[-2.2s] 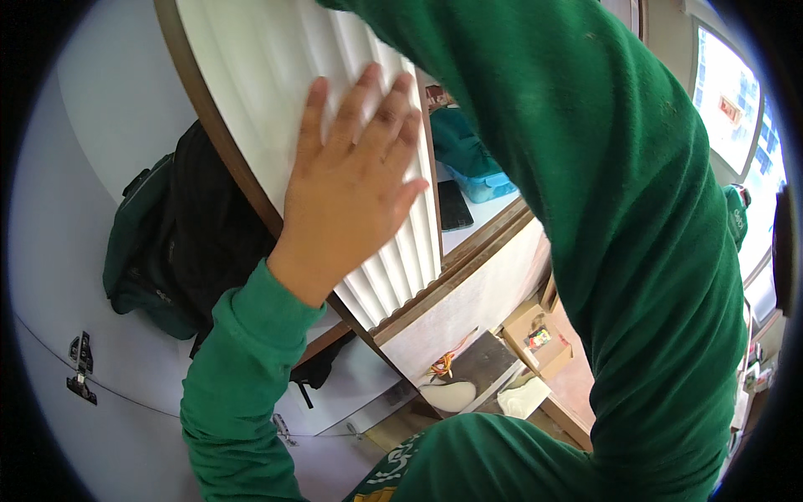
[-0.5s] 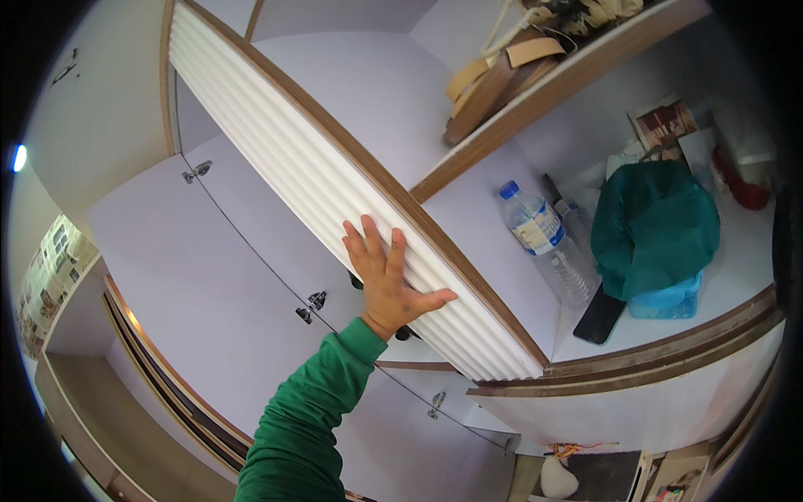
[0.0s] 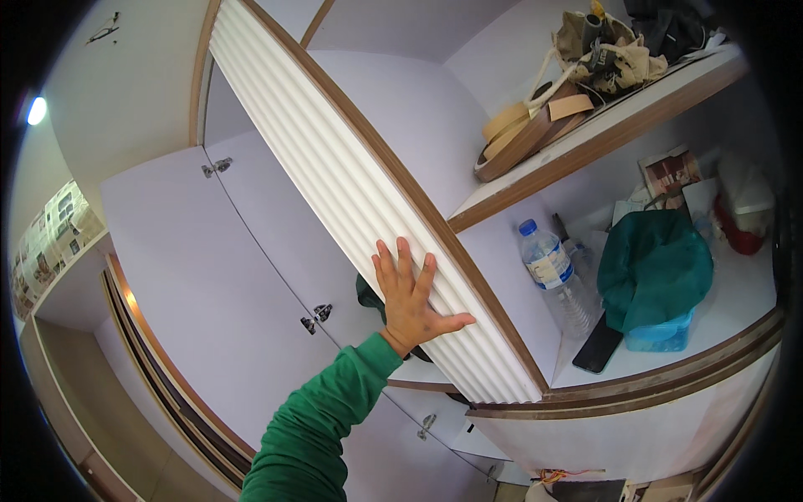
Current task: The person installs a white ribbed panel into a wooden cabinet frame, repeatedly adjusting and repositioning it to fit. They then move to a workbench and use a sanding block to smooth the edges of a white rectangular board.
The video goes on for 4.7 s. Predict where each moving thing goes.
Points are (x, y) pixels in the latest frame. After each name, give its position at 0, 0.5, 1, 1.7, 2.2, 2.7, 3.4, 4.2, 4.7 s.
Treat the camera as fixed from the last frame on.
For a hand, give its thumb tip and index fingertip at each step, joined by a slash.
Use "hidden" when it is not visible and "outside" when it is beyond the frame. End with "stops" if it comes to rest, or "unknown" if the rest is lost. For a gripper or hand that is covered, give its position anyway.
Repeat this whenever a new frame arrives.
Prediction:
white ribbed panel: (351, 207) (352, 201) (368, 172) (387, 167) (381, 156) (323, 188) (356, 126) hidden hidden
left hand: (474, 320)/(432, 251) (477, 317)/(436, 251) (493, 315)/(459, 246) (430, 269)/(389, 234) (392, 264)/(384, 241) (316, 318)/(326, 280) outside unknown
right hand: outside outside outside (460, 211)/(484, 207) (468, 197)/(492, 212) (424, 224)/(444, 235) outside/(521, 494) unknown

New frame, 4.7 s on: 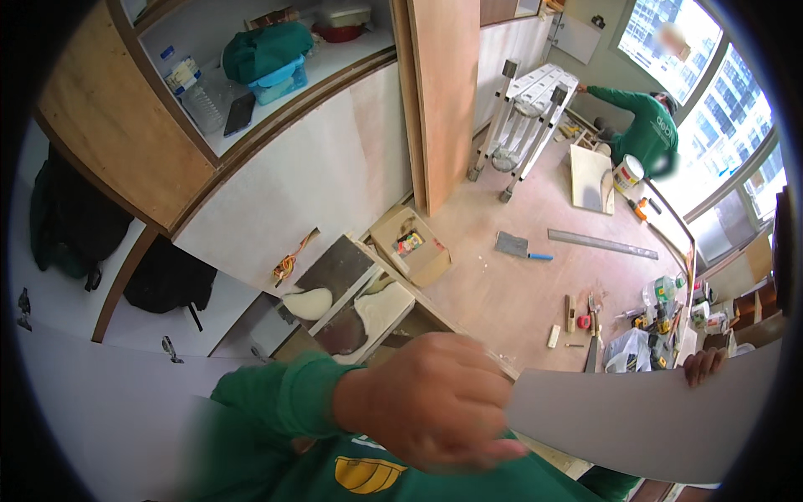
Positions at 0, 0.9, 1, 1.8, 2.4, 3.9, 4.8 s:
left hand: (499, 441)/(471, 424) (411, 383)/(423, 387) (411, 383)/(423, 387) unknown
right hand: (722, 375)/(713, 374) outside unknown

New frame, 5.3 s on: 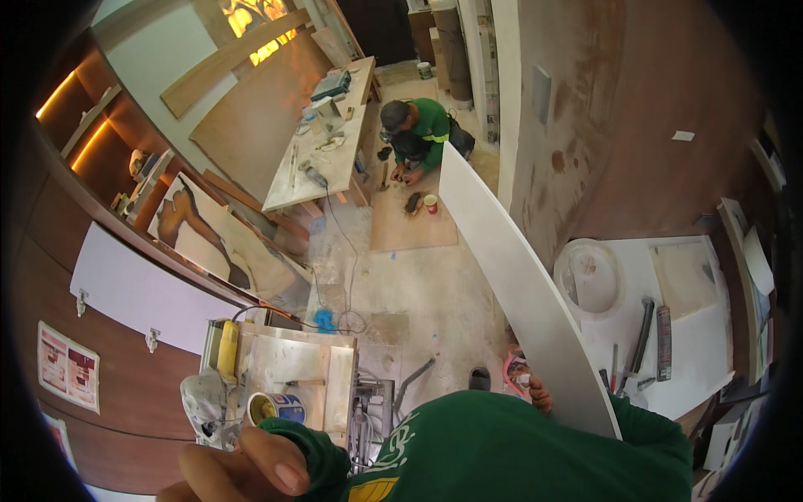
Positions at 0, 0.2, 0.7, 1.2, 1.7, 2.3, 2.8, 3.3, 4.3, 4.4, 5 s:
white ribbed panel: (533, 295) (530, 279) (513, 184) (488, 158) (487, 153) (487, 82) (456, 31) (451, 23) (472, 12) stops
right hand: (545, 367)/(534, 386) (548, 342)/(536, 362) (538, 259)/(522, 275) (507, 214)/(495, 227) (503, 196)/(490, 208) (488, 104)/(475, 115) (451, 26)/(449, 35) (443, 10)/(441, 15) (460, 7)/(463, 9) stops

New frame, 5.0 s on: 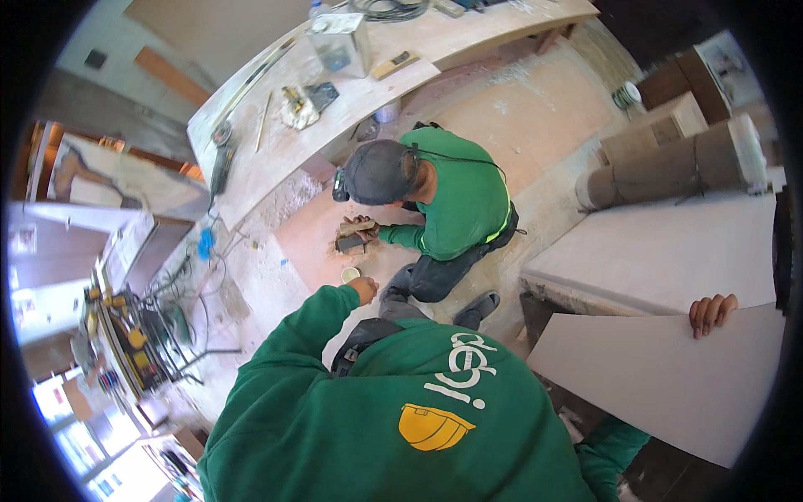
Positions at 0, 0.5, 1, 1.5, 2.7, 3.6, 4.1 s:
white ribbed panel: (696, 376) (713, 284) (727, 256) (736, 161) (677, 17) outside outside
left hand: (375, 298)/(373, 296) (502, 321)/(490, 328) (497, 335)/(502, 327) (480, 300)/(491, 293) (580, 190)/(571, 191) (602, 66)/(588, 74) (577, 21)/(582, 35)
right hand: (729, 321)/(720, 326) (721, 227)/(716, 233) (741, 190)/(735, 195) (720, 107)/(713, 115) (664, 5)/(654, 3) outside outside

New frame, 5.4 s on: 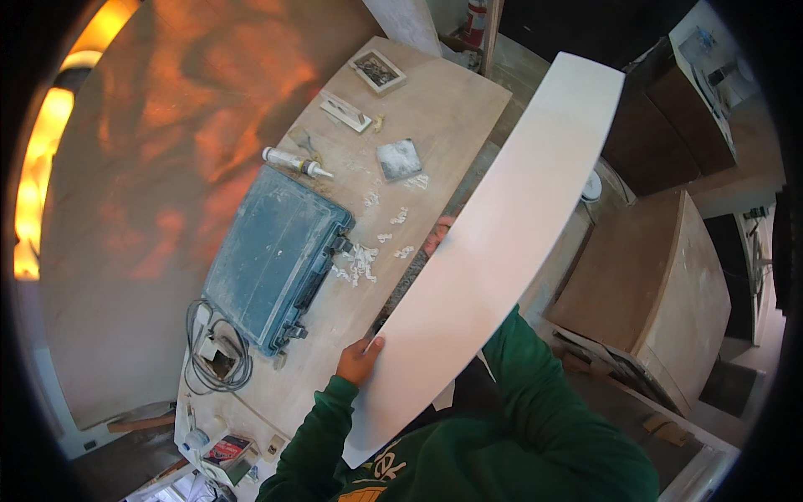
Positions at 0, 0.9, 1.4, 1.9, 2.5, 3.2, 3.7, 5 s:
white ribbed panel: (496, 245) (429, 220) (431, 227) (434, 230) (429, 225) (423, 230) stops
left hand: (384, 341)/(377, 351) (365, 266)/(354, 279) (372, 262)/(359, 269) (371, 267)/(370, 263) (360, 259)/(358, 259) (364, 267)/(357, 254) (341, 326)/(321, 313) (357, 411)/(365, 418)
right hand: (467, 224)/(444, 216) (464, 214)/(466, 211) (476, 200)/(471, 204) (478, 204)/(473, 209) (473, 199)/(468, 202) (473, 195)/(471, 199) (471, 209)/(463, 220) (482, 367)/(477, 362)

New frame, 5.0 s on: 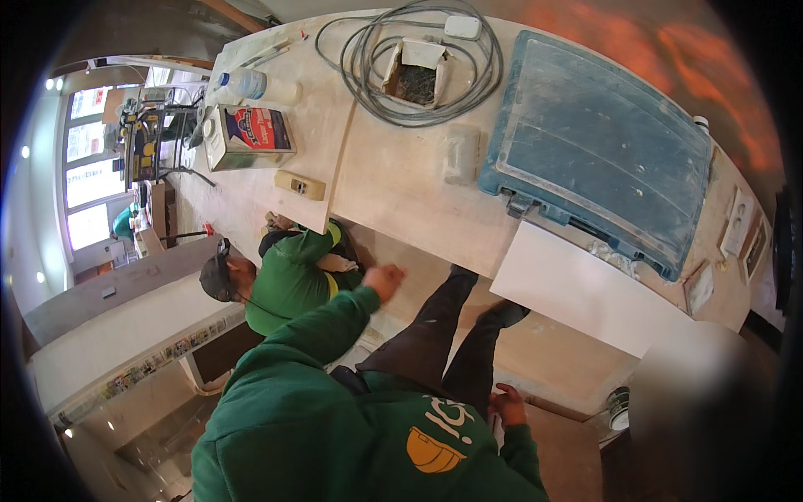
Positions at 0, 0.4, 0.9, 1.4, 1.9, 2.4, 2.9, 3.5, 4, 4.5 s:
white ribbed panel: (621, 311) (621, 311) (621, 311) (621, 311) (621, 311) (651, 321) (662, 308) (660, 312) (662, 312) hidden
small wooden hand plane: (300, 184) (299, 188) (287, 195) (507, 360) (535, 402) (616, 417) (690, 400) (704, 395) stops
left hand: (405, 271)/(397, 280) (308, 186)/(290, 203) (290, 191)/(284, 201) (413, 350)/(444, 320) (474, 366)/(539, 356) (637, 338)/(668, 341) (662, 342)/(685, 349) stops
right hand: (493, 397)/(495, 386) (508, 393)/(507, 390) (502, 387)/(503, 387) (473, 378)/(510, 344) (474, 389)/(497, 373) (586, 399)/(583, 391) (683, 388)/(683, 380) (701, 388)/(700, 379) stops

